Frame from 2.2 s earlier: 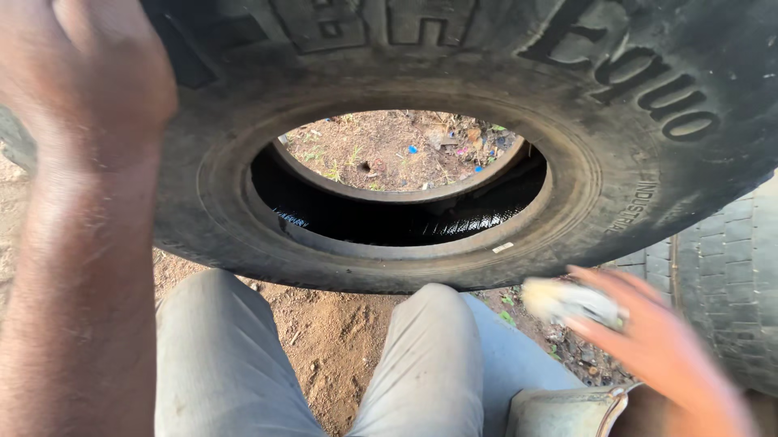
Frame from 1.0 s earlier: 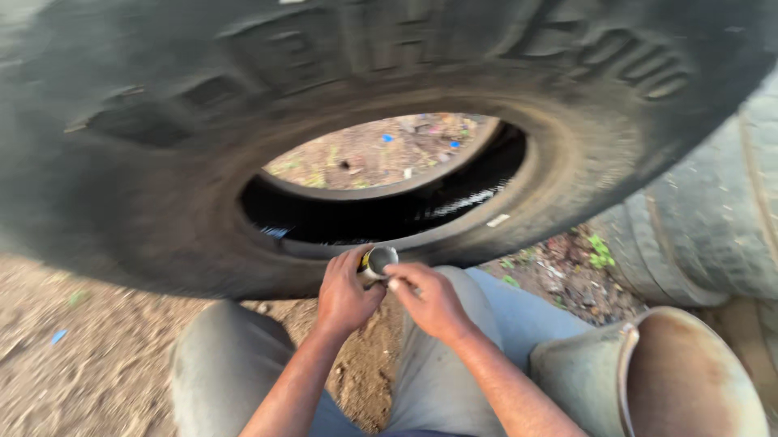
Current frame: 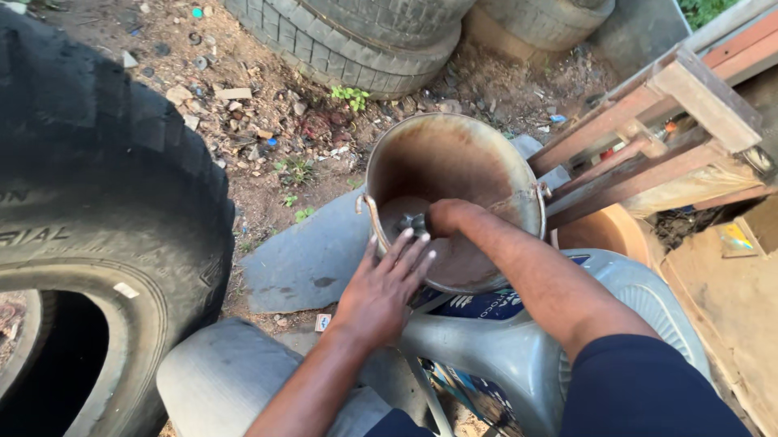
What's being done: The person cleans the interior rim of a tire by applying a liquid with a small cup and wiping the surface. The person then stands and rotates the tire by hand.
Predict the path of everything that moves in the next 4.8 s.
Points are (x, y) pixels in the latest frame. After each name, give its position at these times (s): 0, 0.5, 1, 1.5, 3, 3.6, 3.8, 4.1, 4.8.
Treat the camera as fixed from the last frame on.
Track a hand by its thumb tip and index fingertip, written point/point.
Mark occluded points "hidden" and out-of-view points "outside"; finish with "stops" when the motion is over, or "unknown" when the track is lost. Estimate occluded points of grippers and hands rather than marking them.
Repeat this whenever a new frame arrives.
small clear plastic cup: (413, 225) (421, 237) (429, 210) (441, 163) (169, 430) (167, 396) (161, 335) (130, 327) hidden
large black industrial tire: (97, 243) (97, 243) (97, 243) (97, 243) (97, 243) (97, 243) (97, 243) (69, 240) (99, 263)
rusty metal bucket: (453, 203) (453, 203) (466, 204) (480, 199) (370, 276) stops
left hand: (399, 305)/(425, 251) (428, 298)/(412, 270) (439, 287)/(421, 266) (444, 263)/(421, 219) (192, 429)/outside outside outside outside outside
right hand: (434, 237)/(435, 233) (424, 223)/(424, 219) (415, 234)/(419, 224) (435, 170)/(404, 134) (87, 336)/(83, 330) (173, 410)/(148, 370) (152, 354)/(125, 305) (144, 346)/(106, 311) (225, 290)/(226, 287)

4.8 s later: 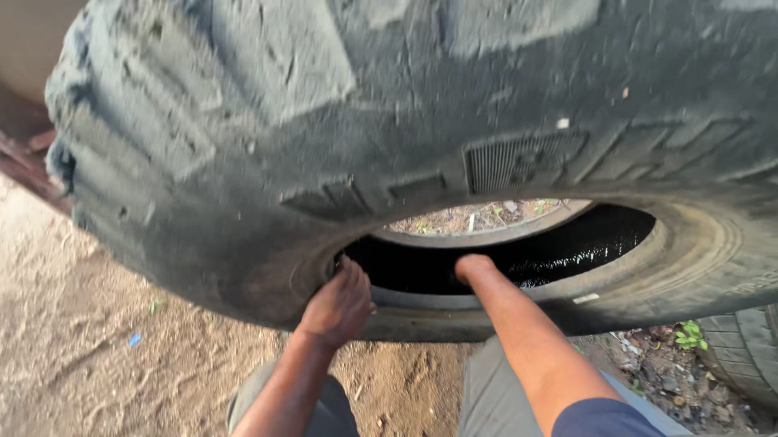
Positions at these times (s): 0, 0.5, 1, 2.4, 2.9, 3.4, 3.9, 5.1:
small clear plastic cup: hidden hidden (378, 265) (442, 281) (414, 270) (380, 257) (451, 212) hidden
large black industrial tire: (438, 176) (441, 163) (450, 156) (442, 165) (433, 172) (441, 158) (461, 153) (458, 167)
right hand: (465, 274)/(463, 272) (420, 237)/(419, 226) (383, 279)/(381, 259) (448, 286)/(451, 282) (424, 239)/(425, 230) (390, 276)/(384, 255) (456, 193)/(444, 203) (423, 273)/(422, 258)

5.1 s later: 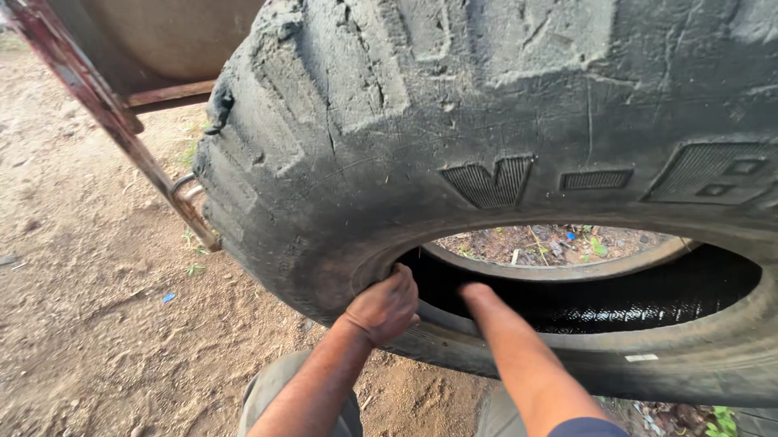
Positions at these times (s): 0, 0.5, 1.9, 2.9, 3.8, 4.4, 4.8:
small clear plastic cup: hidden (432, 279) hidden (525, 243) hidden hidden (452, 275)
large black industrial tire: (511, 194) (535, 183) (519, 186) (526, 187) (527, 188) (491, 196) (517, 183)
left hand: (410, 322)/(398, 280) (410, 321)/(396, 276) (413, 322)/(395, 280) (421, 321)/(398, 282) stops
right hand: (451, 295)/(452, 280) (434, 293)/(434, 267) (498, 302)/(499, 290) (544, 233)/(520, 235) (504, 307)/(504, 297) (431, 293)/(425, 278) (461, 278)/(455, 263)

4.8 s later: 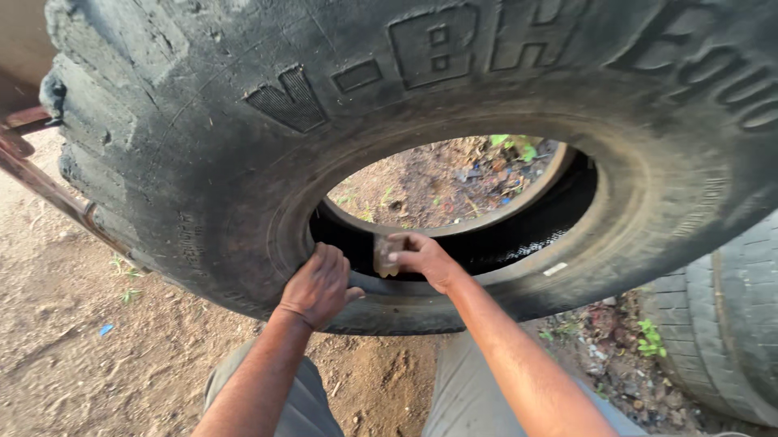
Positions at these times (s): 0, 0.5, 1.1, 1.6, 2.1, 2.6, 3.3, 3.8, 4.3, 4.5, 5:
small clear plastic cup: (388, 255) (484, 167) hidden hidden (397, 245) (472, 180) hidden hidden (413, 239) (454, 212) (436, 234)
large black industrial tire: (425, 158) (437, 158) (419, 167) (407, 165) (429, 159) (438, 159) (409, 167) (408, 165) (432, 160) stops
right hand: (395, 256)/(390, 244) (493, 167)/(472, 165) (437, 281)/(438, 266) (381, 280)/(379, 264) (396, 253)/(399, 235) (486, 172)/(470, 177) (437, 264)/(438, 250) (372, 290)/(372, 275) (416, 234)/(410, 232) (463, 197)/(449, 211) (442, 232)/(436, 225)

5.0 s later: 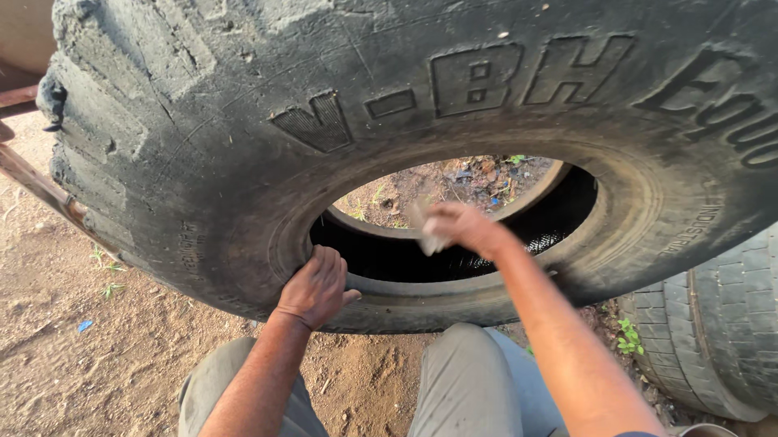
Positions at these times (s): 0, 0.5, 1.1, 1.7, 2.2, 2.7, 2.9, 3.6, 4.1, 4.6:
small clear plastic cup: (428, 228) hidden hidden (408, 233) (447, 198) hidden hidden hidden (425, 216) (447, 187)
large black industrial tire: (425, 158) (410, 168) (412, 162) (424, 160) (425, 162) (417, 166) (406, 163) (403, 163) (422, 157) (422, 163)
right hand: (434, 226)/(428, 219) (424, 256)/(428, 254) (352, 277)/(346, 267) (419, 230)/(409, 234) (453, 200)/(445, 199) (425, 278)/(428, 261) (415, 235)/(421, 219) (342, 265)/(339, 246) (435, 209)/(422, 217) (453, 192)/(447, 180)

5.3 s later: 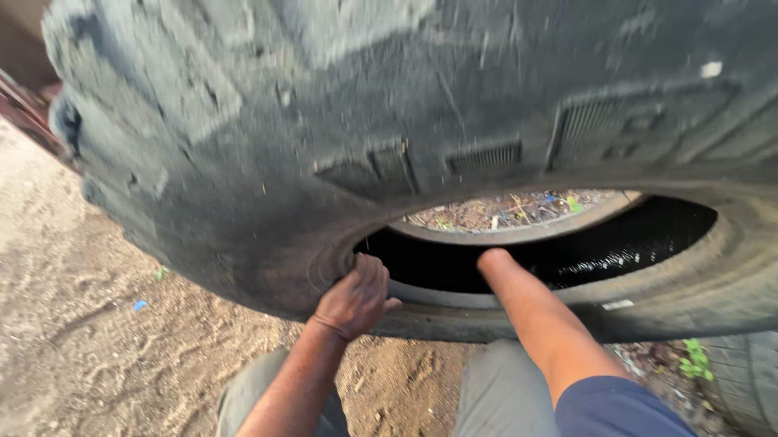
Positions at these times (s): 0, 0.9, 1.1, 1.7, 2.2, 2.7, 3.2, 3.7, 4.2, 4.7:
small clear plastic cup: hidden (400, 258) (438, 262) (519, 196) (445, 264) (416, 258) (384, 252) (442, 255) (499, 192) hidden
large black industrial tire: (450, 170) (471, 156) (490, 158) (490, 160) (480, 156) (446, 179) (455, 162) (480, 156) (484, 159) (464, 171)
right hand: (462, 245)/(466, 227) (404, 276)/(403, 250) (438, 270)/(438, 251) (527, 181)/(511, 197) (458, 278)/(454, 252) (417, 227)/(422, 218) (387, 265)/(386, 249) (449, 256)/(442, 251) (510, 177)/(496, 191) (453, 288)/(451, 266)

